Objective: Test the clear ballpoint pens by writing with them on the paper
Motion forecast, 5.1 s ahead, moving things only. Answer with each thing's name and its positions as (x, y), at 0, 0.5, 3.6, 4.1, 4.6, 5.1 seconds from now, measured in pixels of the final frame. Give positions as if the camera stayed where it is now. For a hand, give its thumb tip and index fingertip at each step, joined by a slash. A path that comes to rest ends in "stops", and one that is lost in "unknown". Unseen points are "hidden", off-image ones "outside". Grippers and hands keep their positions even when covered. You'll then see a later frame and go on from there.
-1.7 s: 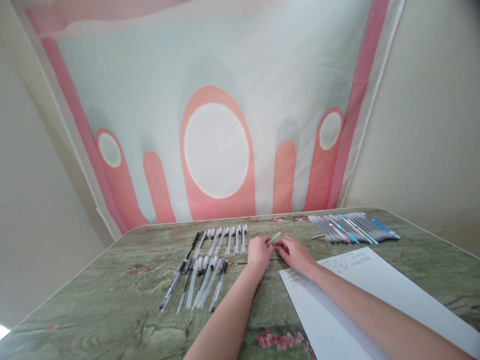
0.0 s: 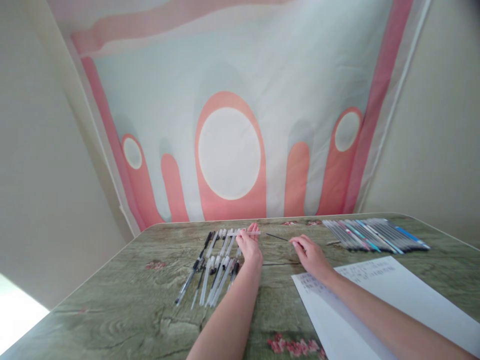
clear ballpoint pen barrel: (250, 233) (253, 233) (280, 234) stops
left hand: (242, 230)/(245, 231) (247, 229)/(250, 229) (277, 233)/(278, 231) stops

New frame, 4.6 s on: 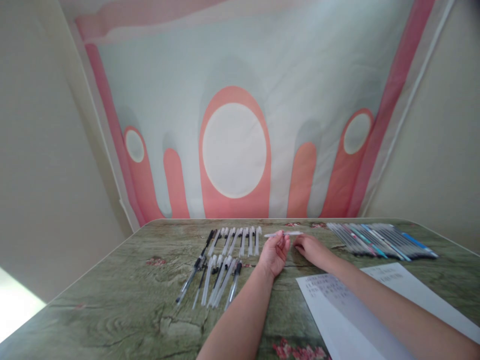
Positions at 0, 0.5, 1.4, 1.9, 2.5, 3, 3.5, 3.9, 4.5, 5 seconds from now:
left hand: (281, 234)/(280, 232) (283, 236)/(282, 235) (288, 238)/(285, 236) stops
right hand: (296, 246)/(293, 248) (314, 239)/(308, 235) (312, 242)/(307, 238) (311, 242)/(306, 237) (312, 244)/(306, 239) (312, 243)/(307, 239) (313, 241)/(311, 254) (311, 243)/(308, 246) (311, 243)/(311, 252) (315, 240)/(310, 249)

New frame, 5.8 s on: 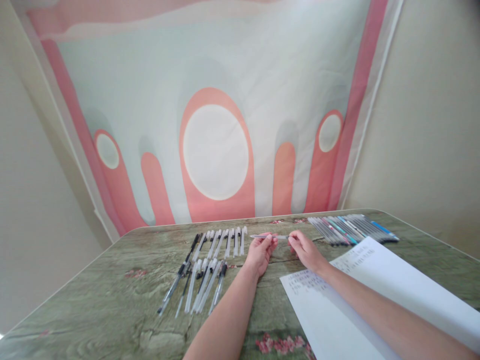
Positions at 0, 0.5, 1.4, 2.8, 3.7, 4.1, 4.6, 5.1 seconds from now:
clear ballpoint pen barrel: (270, 236) (270, 237) (272, 236) (278, 237) (319, 220) (369, 243) (375, 245) (376, 245)
white paper sheet with writing: (371, 305) (371, 305) (371, 305) (371, 305) (368, 318) (365, 314) (363, 316) (358, 311)
left hand: (272, 237)/(270, 234) (273, 237)/(270, 235) (275, 238)/(273, 235) (277, 237)/(277, 236) (310, 266)/(314, 274) (305, 262)/(308, 271) stops
right hand: (291, 239)/(290, 242) (291, 238)/(290, 245) (292, 236)/(292, 249) (292, 237)/(288, 237) (319, 217)/(316, 219) (351, 246)/(351, 248) (357, 246)/(361, 253) (358, 248)/(361, 253)

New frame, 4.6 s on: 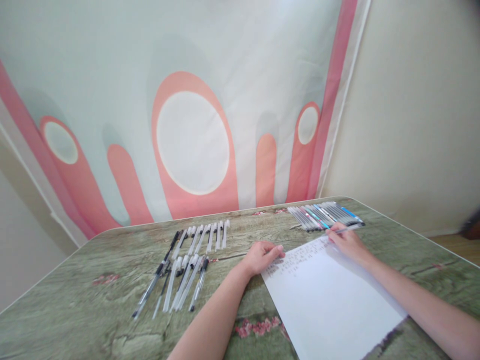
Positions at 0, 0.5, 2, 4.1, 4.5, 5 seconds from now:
clear ballpoint pen barrel: (342, 229) (343, 229) (342, 230) hidden (235, 225) (244, 224)
white paper sheet with writing: (330, 293) (325, 285) stops
left hand: (282, 249)/(284, 259) (281, 249)/(284, 258) (281, 248)/(284, 258) (253, 233)/(257, 248) (253, 232)/(257, 248) (262, 238)/(262, 251)

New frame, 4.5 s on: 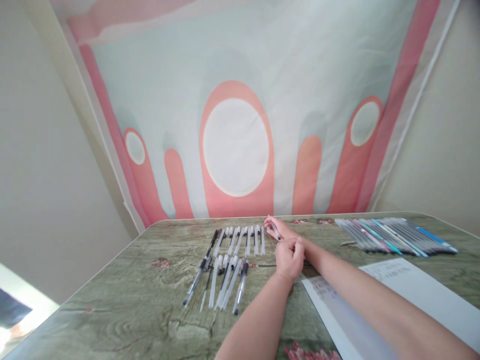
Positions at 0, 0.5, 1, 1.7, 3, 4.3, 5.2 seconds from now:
clear ballpoint pen barrel: (275, 229) (285, 230) (271, 232) (286, 223) (330, 242) (330, 239) (324, 240)
left hand: (301, 240)/(305, 258) (312, 249)/(311, 263) (331, 266)/(328, 268) (318, 252)/(318, 253) (307, 242)/(310, 242) (296, 234)/(297, 236) (299, 235)/(300, 237)
right hand: (269, 232)/(265, 224) (280, 234)/(276, 224) (267, 232)/(265, 227) (279, 223)/(278, 218) (314, 240)/(315, 235) (327, 230)/(311, 232) (318, 236)/(313, 236)

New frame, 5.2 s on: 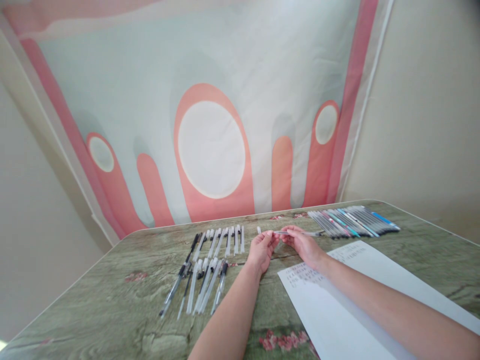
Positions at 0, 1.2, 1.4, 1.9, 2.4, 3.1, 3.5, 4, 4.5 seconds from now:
left hand: (272, 232)/(274, 234) (273, 232)/(275, 234) (273, 233)/(274, 235) (274, 234)/(275, 236) (263, 236)/(264, 226) (270, 240)/(268, 235) (264, 241)/(270, 235) (264, 241)/(270, 235) (265, 231)/(262, 229)

